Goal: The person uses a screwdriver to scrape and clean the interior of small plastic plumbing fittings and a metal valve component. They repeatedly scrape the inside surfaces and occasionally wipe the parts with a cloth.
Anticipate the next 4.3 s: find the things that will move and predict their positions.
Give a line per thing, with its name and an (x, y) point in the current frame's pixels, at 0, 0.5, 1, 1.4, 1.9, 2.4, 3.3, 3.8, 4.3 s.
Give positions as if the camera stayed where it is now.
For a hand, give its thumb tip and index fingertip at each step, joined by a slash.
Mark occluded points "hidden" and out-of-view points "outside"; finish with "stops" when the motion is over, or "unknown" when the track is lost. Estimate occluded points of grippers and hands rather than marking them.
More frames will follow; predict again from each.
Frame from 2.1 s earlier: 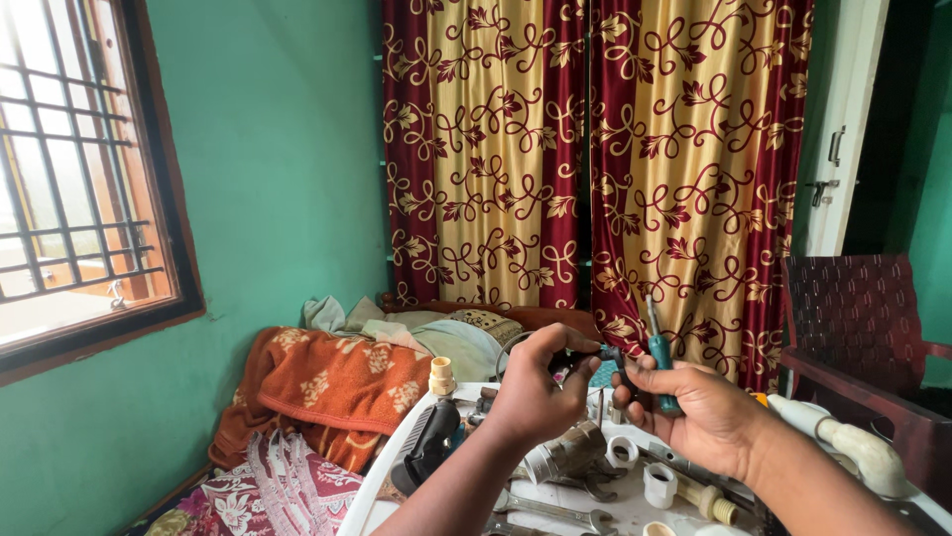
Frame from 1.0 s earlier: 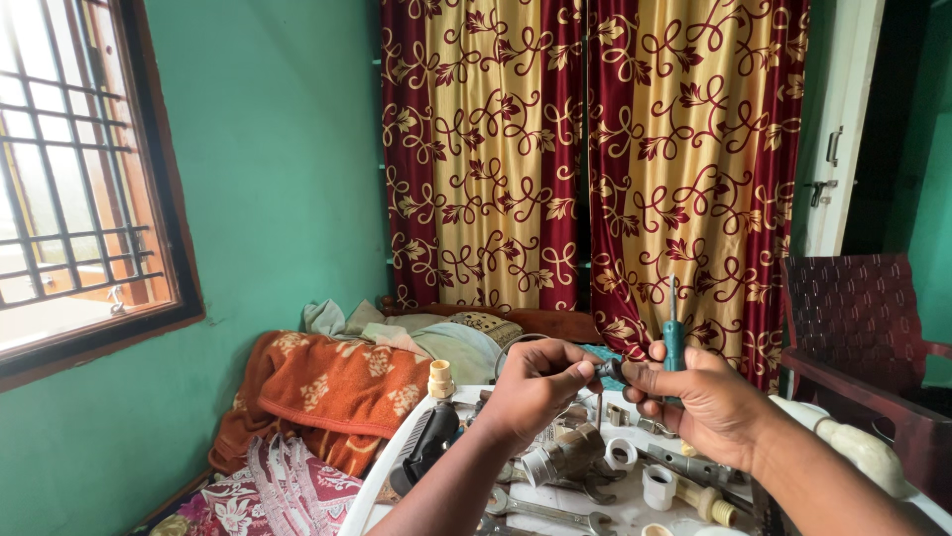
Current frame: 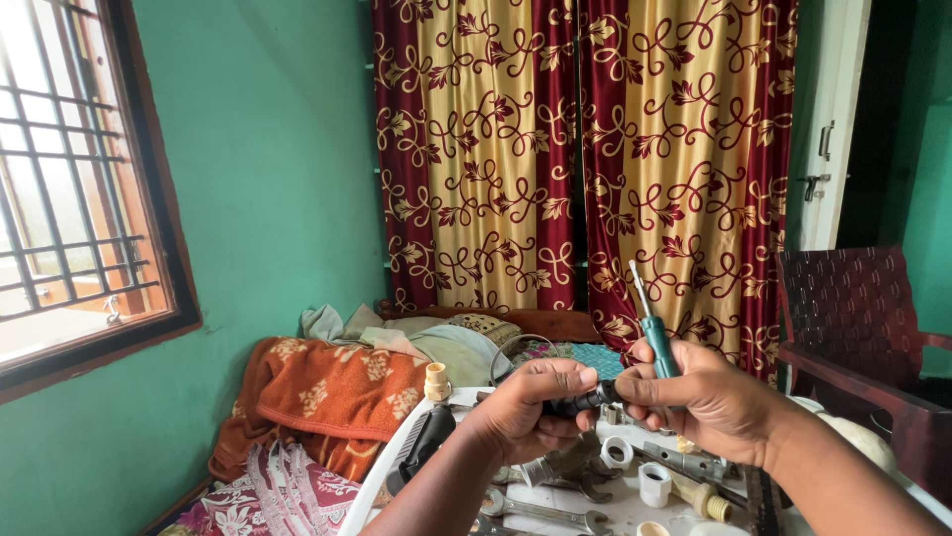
teal-handled screwdriver: (654, 331) (655, 331) (664, 331) (685, 314) stops
small dark valve component with lever: (595, 396) (606, 401) (613, 386) (611, 370) (605, 359) stops
left hand: (586, 374)/(573, 389) (587, 398)/(598, 400) (600, 388)/(601, 391) (601, 374)/(602, 375) (598, 367)/(596, 362) (596, 363)/(590, 359) (588, 353)/(585, 362) (576, 344)/(576, 356) (584, 349)/(579, 360)
right hand: (635, 385)/(644, 361) (640, 385)/(645, 361) (634, 372)/(651, 361) (639, 357)/(667, 348) (639, 350)/(665, 345) (641, 357)/(660, 346) (635, 362)/(660, 351) (646, 350)/(663, 343) (638, 343)/(650, 340)

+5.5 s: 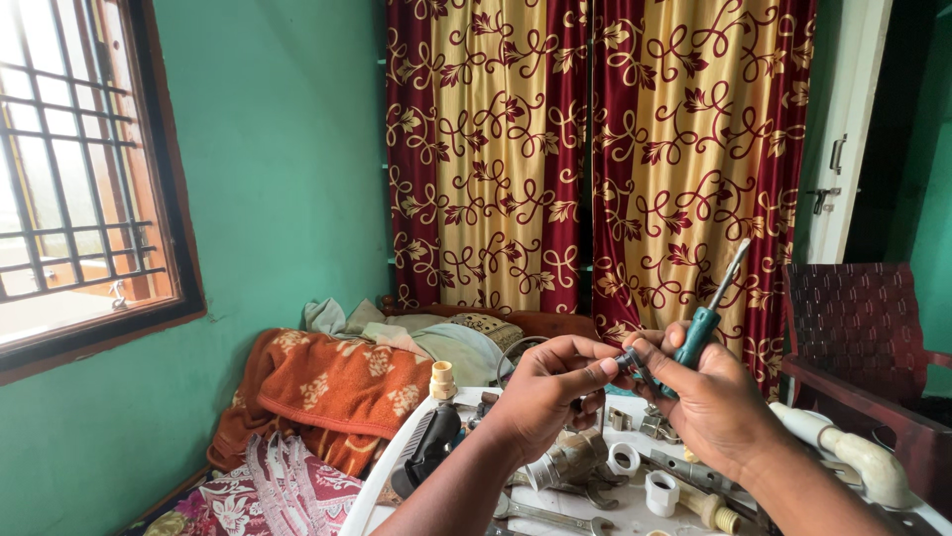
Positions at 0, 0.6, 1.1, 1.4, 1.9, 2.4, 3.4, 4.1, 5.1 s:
teal-handled screwdriver: (702, 323) (700, 326) (691, 332) (693, 331) (693, 327) (692, 328) (716, 311) (821, 310) (721, 312)
right hand: (649, 347)/(671, 346) (645, 351)/(671, 350) (648, 358)/(666, 352) (646, 357)/(665, 351) (642, 355)/(665, 350) (638, 354)/(660, 352) (681, 318)/(705, 301) (777, 298)/(798, 298) (686, 313)/(698, 301)

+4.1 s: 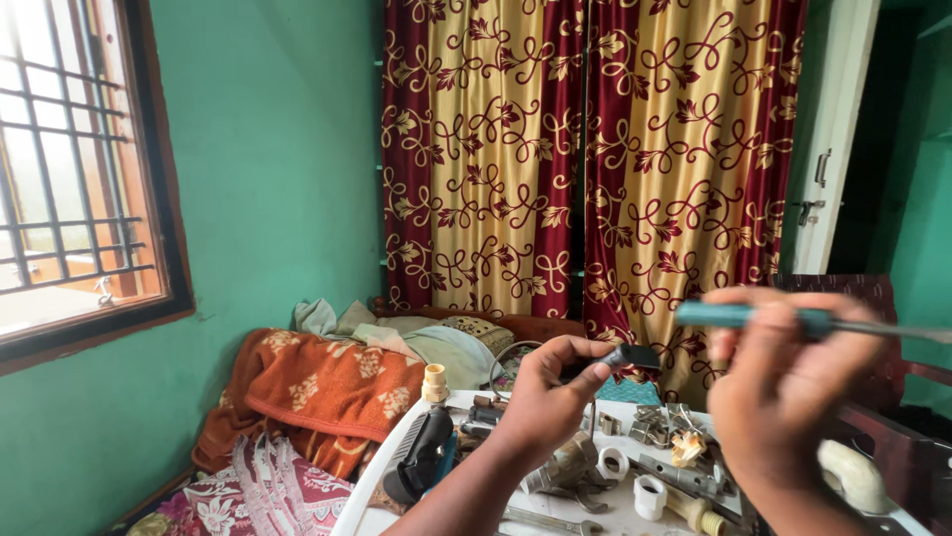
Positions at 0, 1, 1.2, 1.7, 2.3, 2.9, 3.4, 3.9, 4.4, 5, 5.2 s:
teal-handled screwdriver: (815, 322) (717, 322) (783, 318) (749, 320) (764, 323) (778, 314) (730, 313) (733, 322) (739, 326) (739, 316) (828, 324)
small dark valve component with lever: (616, 357) (616, 371) (625, 365) (634, 374) (643, 386) (639, 370) (623, 373) (614, 362) stops
left hand: (612, 370)/(617, 355) (615, 374)/(618, 361) (615, 372)/(618, 360) (620, 379)/(622, 371) (628, 393)/(622, 389) (623, 377)/(634, 366) (598, 359)/(613, 368) (588, 352)/(604, 363) stops
right hand: (772, 309)/(792, 310) (683, 322)/(694, 311) (737, 311)/(754, 302) (710, 317)/(722, 308) (728, 321)/(738, 307) (734, 317)/(749, 296) (712, 312)/(715, 306) (693, 321)/(703, 315) (696, 328)/(706, 319) (711, 311)/(721, 304) (747, 304)/(757, 302)

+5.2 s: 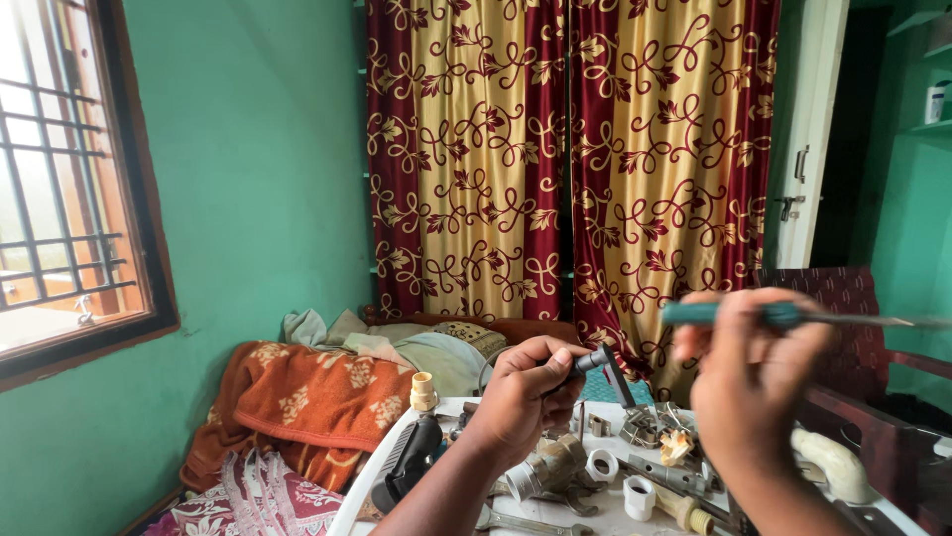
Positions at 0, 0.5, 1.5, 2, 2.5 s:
teal-handled screwdriver: (790, 316) (708, 324) (655, 361) (637, 367) (628, 373)
small dark valve component with lever: (595, 359) (599, 372) (567, 398) (575, 390) (591, 391)
left hand: (568, 349)/(585, 359) (572, 358)/(586, 367) (571, 377)/(547, 381) (575, 375)/(553, 389) (578, 367)/(563, 380)
right hand: (713, 298)/(723, 296) (679, 317)/(692, 312) (622, 378)/(635, 365) (605, 376)/(616, 374) (605, 368)/(605, 374)

